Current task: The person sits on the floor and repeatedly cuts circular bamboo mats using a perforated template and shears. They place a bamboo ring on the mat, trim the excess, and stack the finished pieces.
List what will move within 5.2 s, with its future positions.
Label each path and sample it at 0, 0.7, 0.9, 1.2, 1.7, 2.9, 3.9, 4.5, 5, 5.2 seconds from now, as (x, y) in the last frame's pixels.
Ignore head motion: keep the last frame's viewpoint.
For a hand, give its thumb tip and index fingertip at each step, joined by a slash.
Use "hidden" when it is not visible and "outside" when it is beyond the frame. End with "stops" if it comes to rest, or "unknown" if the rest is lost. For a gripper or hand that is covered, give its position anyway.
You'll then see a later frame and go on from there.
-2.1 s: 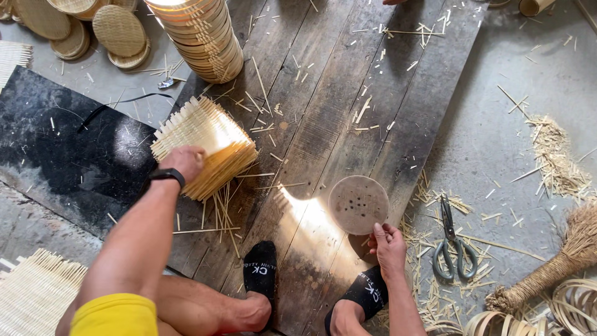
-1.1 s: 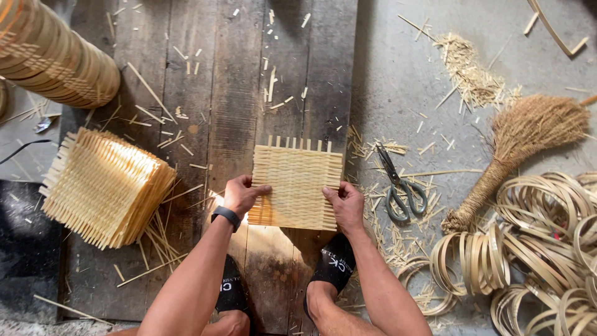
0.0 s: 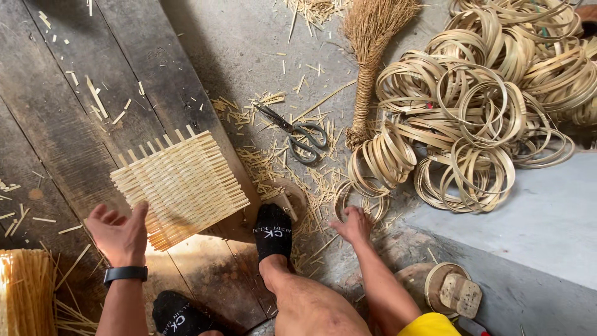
thin bamboo ring: (360, 203) (364, 205) (363, 207) (321, 239) (235, 292) (146, 210) (146, 202) (174, 180) stops
left hand: (146, 206)/(105, 208) (159, 204)/(121, 193) (214, 207)/(198, 191) (291, 220)/(295, 197) (189, 189)/(205, 220) (75, 185)/(111, 203) (72, 162)/(85, 191) (144, 183)/(134, 176) (145, 183)/(139, 181) (148, 184)/(143, 183)
right hand: (333, 218)/(346, 209) (347, 209)/(349, 205) (364, 214)/(362, 208) (344, 217)/(336, 203) (217, 233)/(207, 218) (224, 120)/(206, 140) (221, 128)/(216, 157) (210, 152)/(212, 146) stops

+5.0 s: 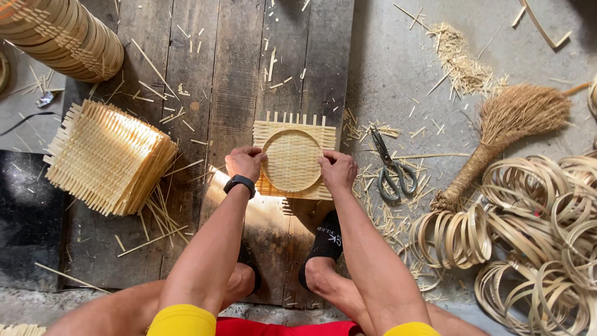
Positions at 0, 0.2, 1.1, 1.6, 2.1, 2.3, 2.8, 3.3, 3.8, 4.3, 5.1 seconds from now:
round perforated wooden template: hidden hidden hidden hidden hidden hidden hidden (305, 161) (290, 172) (294, 171) (303, 172)
woven bamboo mat: (294, 159) (294, 159) (294, 159) (304, 163) (305, 164) (304, 164) (297, 165) (309, 150) (297, 167) (300, 165) (309, 167)
thin bamboo ring: (292, 161) (293, 161) (295, 166) (303, 168) (304, 169) (304, 168) (297, 173) (307, 153) (290, 171) (293, 171) (303, 171)
large dark metal shears: (392, 169) (392, 169) (392, 169) (392, 169) (392, 169) (392, 169) (392, 169) (392, 169) (390, 167) (387, 191) (344, 175)
left hand: (264, 152)/(260, 148) (265, 153)/(261, 150) (272, 151)/(268, 147) (301, 134)/(301, 132) (301, 135)/(300, 133) (301, 134)/(300, 135) (298, 135)/(295, 138) (300, 158)/(295, 148) (305, 191)/(280, 158) (307, 188)/(306, 158) (316, 189)/(299, 153)
right hand: (321, 157)/(324, 151) (321, 159)/(324, 153) (322, 160)/(327, 164) (293, 191)/(292, 207) (292, 192)/(290, 206) (294, 194)/(292, 208) (304, 131)/(308, 144) (425, 147)/(433, 166) (383, 186)/(403, 168) (371, 205)/(385, 199) (346, 183)/(365, 183)

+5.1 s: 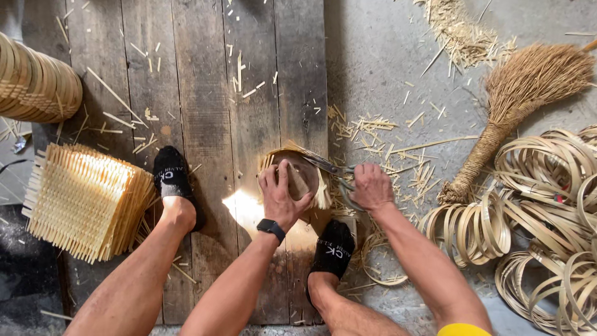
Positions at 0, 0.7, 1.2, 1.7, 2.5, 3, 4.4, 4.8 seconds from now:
left hand: (309, 195)/(284, 161) (303, 203)/(305, 161) (297, 200)/(294, 161) (298, 203)/(303, 165) (306, 203)/(297, 163) (303, 213)/(305, 171) (296, 213)/(306, 175) (311, 213)/(304, 180)
right hand: (343, 182)/(363, 179) (346, 174)/(361, 171) (355, 177)/(363, 170) (354, 167)/(359, 171) (343, 180)/(360, 169) (342, 180)/(358, 168) (351, 179)/(363, 174) (355, 178)/(366, 174)

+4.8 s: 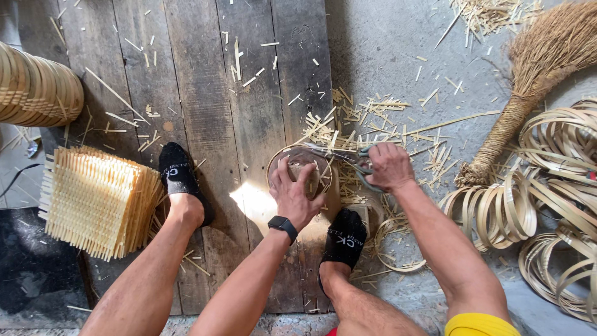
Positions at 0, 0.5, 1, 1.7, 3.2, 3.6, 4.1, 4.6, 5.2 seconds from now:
round perforated wooden template: (299, 175) (299, 174) (300, 175) (305, 177) (316, 184) (316, 182) (317, 182) (315, 177) (318, 182)
thin bamboo ring: (299, 175) (299, 174) (299, 175) (306, 177) (316, 183) (315, 182) (316, 182) (309, 173) (311, 170)
large dark metal shears: (354, 159) (356, 160) (356, 158) (357, 164) (405, 138) stops
left hand: (321, 200)/(311, 167) (313, 209)/(317, 178) (309, 209)/(316, 179) (310, 207)/(319, 173) (289, 183)/(284, 179) (289, 180)/(286, 179) (303, 199)/(305, 194) (290, 196)/(287, 179) (304, 166)/(308, 159)
right hand: (365, 161)/(377, 157) (377, 160)/(381, 159) (367, 155)/(376, 159) (371, 166)/(377, 163) (342, 188)/(341, 188) (343, 186)/(342, 187) (336, 196)/(340, 201) (352, 180)/(330, 184) (320, 195)/(328, 180)

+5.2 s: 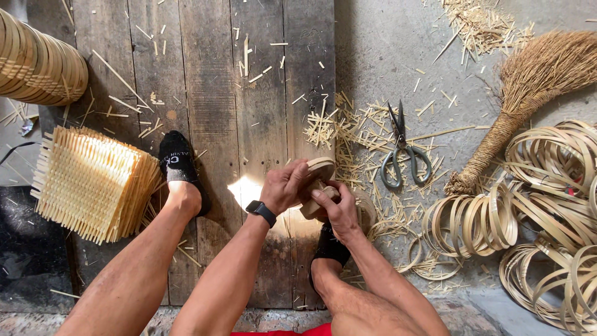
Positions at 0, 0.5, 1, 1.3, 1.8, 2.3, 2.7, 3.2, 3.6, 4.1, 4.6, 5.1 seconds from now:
round perforated wooden template: (315, 182) (352, 184) (357, 184) (326, 178) (286, 166) (285, 164) (285, 164) (285, 164) (285, 164) hidden hidden hidden
woven bamboo mat: (312, 168) (277, 164) (221, 62) outside stops
thin bamboo ring: (312, 168) (277, 164) (221, 62) outside stops
woven bamboo mat: hidden hidden hidden hidden (76, 169) (76, 163) (93, 158) (106, 167) (120, 91) (285, 167) (277, 176) (268, 177)
left hand: (304, 165)/(307, 159) (243, 149)/(255, 153) (213, 108)/(221, 109) (298, 165)/(306, 177) (154, 161)/(108, 121) (64, 174)/(68, 174) (121, 174)/(114, 168) (137, 187)/(127, 182) (126, 139)/(135, 119) (252, 173)/(222, 153) (244, 183)/(241, 178) (239, 184)/(219, 170)
right hand: (317, 194)/(325, 182) (375, 190)/(358, 179) (382, 189)/(366, 176) (349, 184)/(336, 166) (311, 174)/(306, 184) (323, 177)/(315, 184) (330, 174)/(320, 178) (331, 175)/(322, 179) (342, 161)/(325, 164) (319, 171)/(320, 169) (315, 178)/(319, 173) (492, 221)/(496, 221)

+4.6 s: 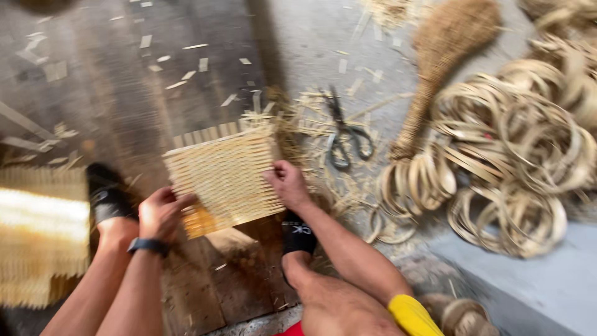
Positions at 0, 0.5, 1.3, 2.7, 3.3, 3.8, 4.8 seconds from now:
thin bamboo ring: hidden (429, 179) (316, 234) (219, 172) (234, 167) (230, 168) (236, 171)
left hand: (192, 195)/(188, 190) (188, 197)/(162, 189) (266, 179)/(288, 200) (153, 138)/(161, 162) (197, 170)/(192, 167) (195, 170)/(187, 167) (201, 175)/(195, 172)
right hand: (264, 172)/(268, 167) (429, 173)/(432, 173) (297, 202)/(300, 188) (264, 122)/(257, 145) (263, 154)/(265, 145) stops

